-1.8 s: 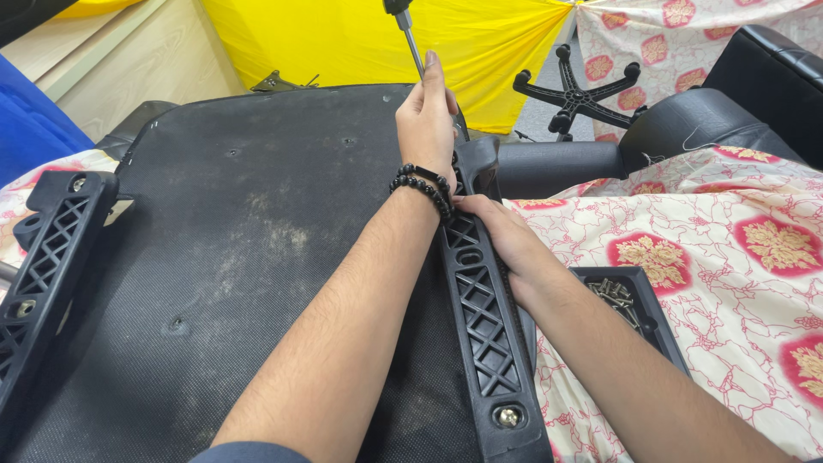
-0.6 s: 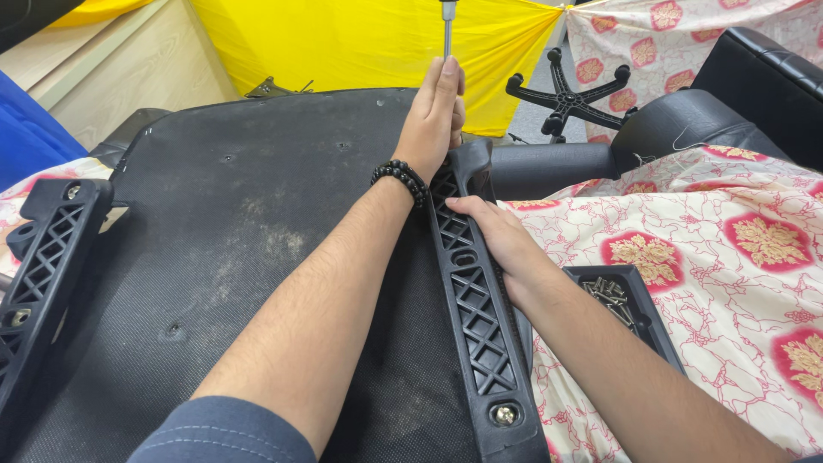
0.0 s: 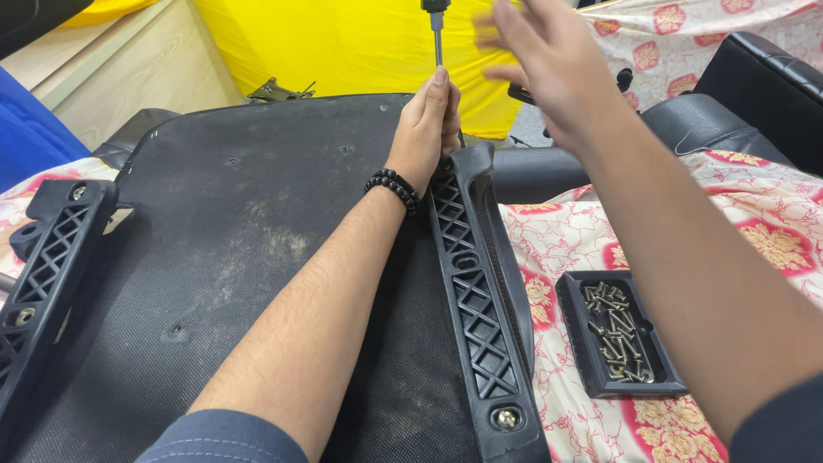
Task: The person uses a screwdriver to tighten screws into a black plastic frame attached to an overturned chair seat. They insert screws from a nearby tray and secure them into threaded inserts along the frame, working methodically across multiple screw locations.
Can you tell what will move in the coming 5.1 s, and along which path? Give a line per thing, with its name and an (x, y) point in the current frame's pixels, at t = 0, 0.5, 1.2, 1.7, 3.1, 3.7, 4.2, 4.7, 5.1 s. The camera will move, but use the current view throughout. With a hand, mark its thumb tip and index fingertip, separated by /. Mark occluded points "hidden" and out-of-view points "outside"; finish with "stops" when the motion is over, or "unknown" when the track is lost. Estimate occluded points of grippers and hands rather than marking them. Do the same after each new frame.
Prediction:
black-handled screwdriver: (438, 51) (442, 41) (447, 51) (458, 52) (458, 59) (455, 59) (449, 59) stops
left hand: (438, 72)/(454, 109) (447, 80)/(455, 107) (461, 99)/(447, 108) (467, 103)/(455, 103) (462, 120)/(452, 128) (468, 122)/(450, 124) (460, 122)/(442, 126) stops
right hand: (506, 16)/(489, 16) outside/(427, 6) (426, 10)/(425, 9) (447, 7)/outside (448, 17)/(449, 32) (447, 15)/(446, 29) (435, 10)/(440, 39) (441, 24)/(443, 47) (457, 30)/(448, 39)

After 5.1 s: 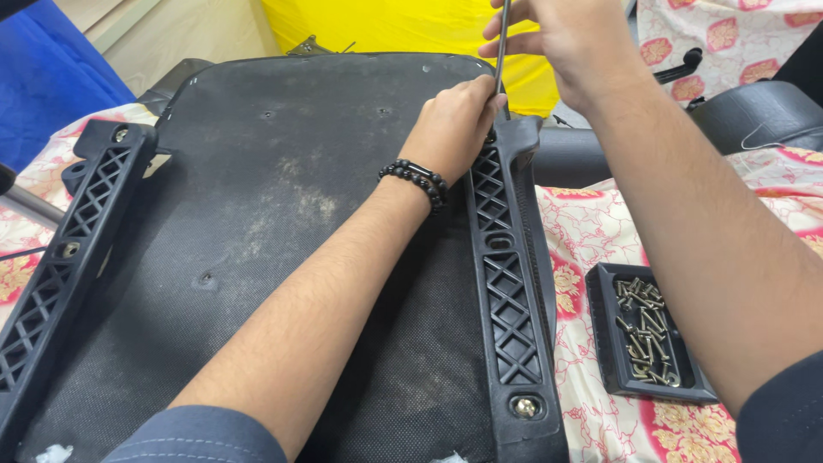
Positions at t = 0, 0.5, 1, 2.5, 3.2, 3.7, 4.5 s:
black-handled screwdriver: (504, 26) (511, 17) (520, 10) (483, 11) (608, 250) (598, 273) (585, 300)
left hand: (501, 97)/(487, 100) (505, 105)/(490, 107) (509, 106)/(492, 108) (493, 106)/(489, 103) (496, 148)/(493, 119) (510, 190)/(497, 142) (451, 181)/(456, 173)
right hand: outside/(507, 2) outside outside outside (604, 221)/(601, 222) (559, 283)/(563, 271) (666, 322)/(679, 318)

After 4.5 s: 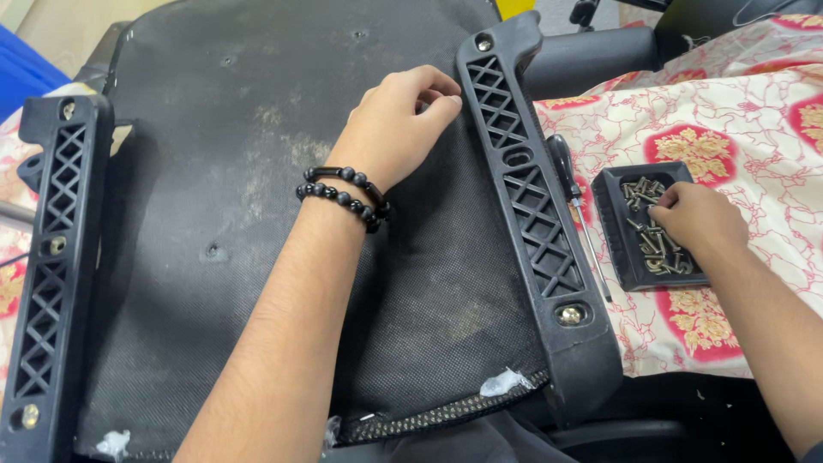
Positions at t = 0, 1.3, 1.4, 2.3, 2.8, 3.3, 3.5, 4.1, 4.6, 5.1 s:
brass-colored screw: hidden (589, 126) (555, 123) (284, 139) (102, 119) (96, 129) (98, 134) (118, 136) (113, 134) (122, 134)
black plastic lattice armrest frame: (55, 246) (74, 249) (54, 258) (87, 260) (116, 261) (101, 264) (110, 267) (103, 266) (94, 262) (102, 263)
left hand: (448, 104)/(448, 96) (64, 179)/(111, 195) (42, 165)/(124, 202) (81, 179)/(124, 188) (97, 181)/(124, 194) (75, 164)/(129, 171) (92, 162)/(135, 170) (93, 160)/(150, 172) (79, 157)/(131, 163) (89, 162)/(128, 157)
right hand: (655, 214)/(666, 208) (600, 110)/(601, 115) (568, 107)/(576, 111) (280, 131)/(275, 123) (100, 115)/(94, 108) (89, 122)/(100, 117) (85, 124)/(94, 119) (120, 120)/(113, 126) (120, 122)/(108, 126) (127, 120)/(115, 126)

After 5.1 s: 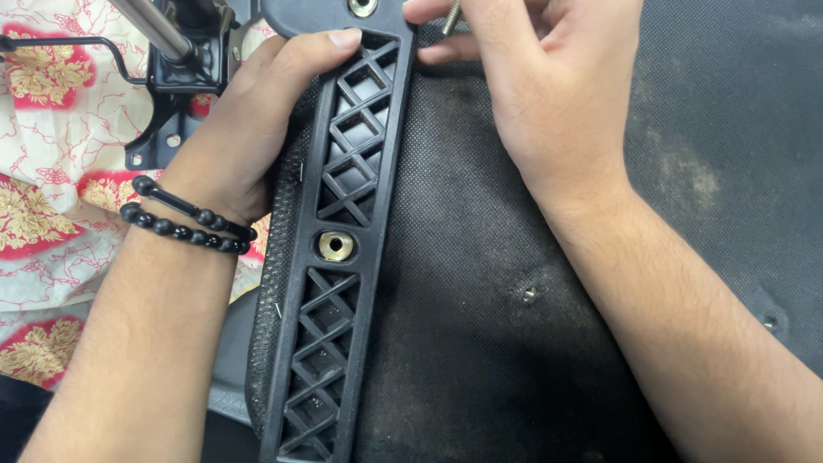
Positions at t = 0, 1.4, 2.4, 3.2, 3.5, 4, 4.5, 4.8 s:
brass-colored screw: (454, 15) (422, 148) (425, 158) (347, 195) (346, 202) (351, 198) (361, 190) (368, 186)
black plastic lattice armrest frame: (336, 246) (345, 233) (353, 235) (335, 227) (335, 224) (344, 223) (350, 223) (352, 222)
left hand: (341, 41)/(371, 34) (332, 46)/(371, 69) (330, 52)/(371, 71) (300, 45)/(355, 86) (299, 37)/(360, 77) (301, 39)/(358, 77) (304, 42)/(361, 72) (298, 41)/(362, 69)
right hand: outside (417, 155)/(399, 152) (398, 185)/(390, 162) (298, 270)/(289, 255) (302, 293)/(281, 276) (299, 309)/(285, 275) (272, 278)/(324, 245) (270, 324)/(299, 271)

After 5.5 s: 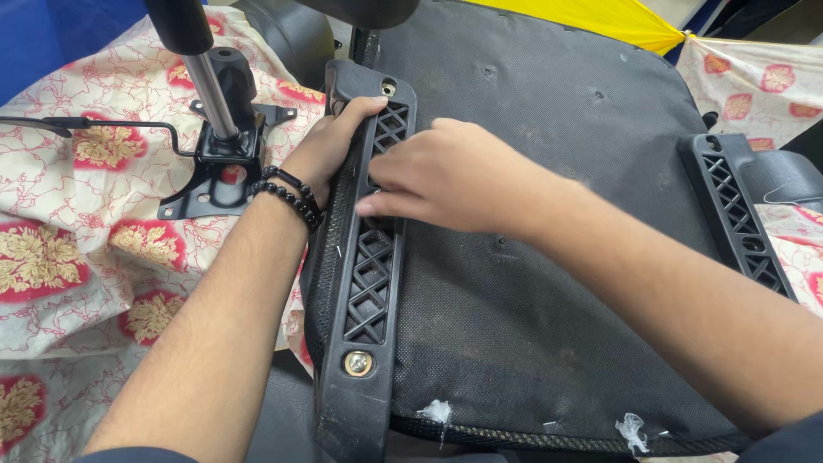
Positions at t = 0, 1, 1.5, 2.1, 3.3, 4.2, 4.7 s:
black-handled screwdriver: hidden hidden hidden hidden outside (546, 65) (532, 73)
black plastic lattice armrest frame: (377, 212) (377, 204) (387, 192) (405, 188) (406, 199) (397, 205) (399, 207)
left hand: (378, 97)/(394, 126) (381, 96)/(394, 127) (379, 92)/(389, 119) (387, 97)/(396, 120) (396, 101)/(404, 127) stops
right hand: (370, 214)/(393, 189) (380, 202)/(382, 186) (788, 145)/(768, 157) (651, 254)/(654, 261) outside (562, 20)/outside (541, 22)/outside

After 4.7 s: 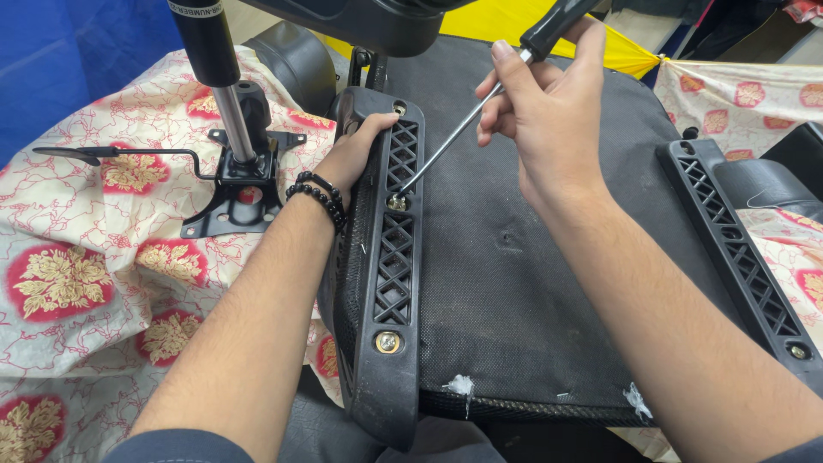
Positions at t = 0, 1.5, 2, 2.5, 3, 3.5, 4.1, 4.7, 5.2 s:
black-handled screwdriver: (500, 87) (465, 71) (461, 69) (445, 72) (445, 71) (462, 77) (472, 60) (472, 51) (476, 44)
brass-colored screw: (396, 202) (396, 202) (396, 202) (396, 202) (396, 202) (412, 202) (434, 201) (454, 193) hidden
left hand: (391, 117)/(402, 143) (393, 117)/(408, 147) (392, 115)/(409, 148) (395, 112)/(405, 153) (377, 149)/(374, 140) (433, 192)/(421, 175) (441, 183)/(428, 170) (450, 178)/(433, 169) (462, 176)/(442, 160)
right hand: (503, 47)/(541, 24) (432, 109)/(439, 115) (424, 104)/(438, 115) (406, 112)/(431, 123) (411, 117)/(430, 122) (440, 107)/(429, 106) (555, 11)/outside outside outside

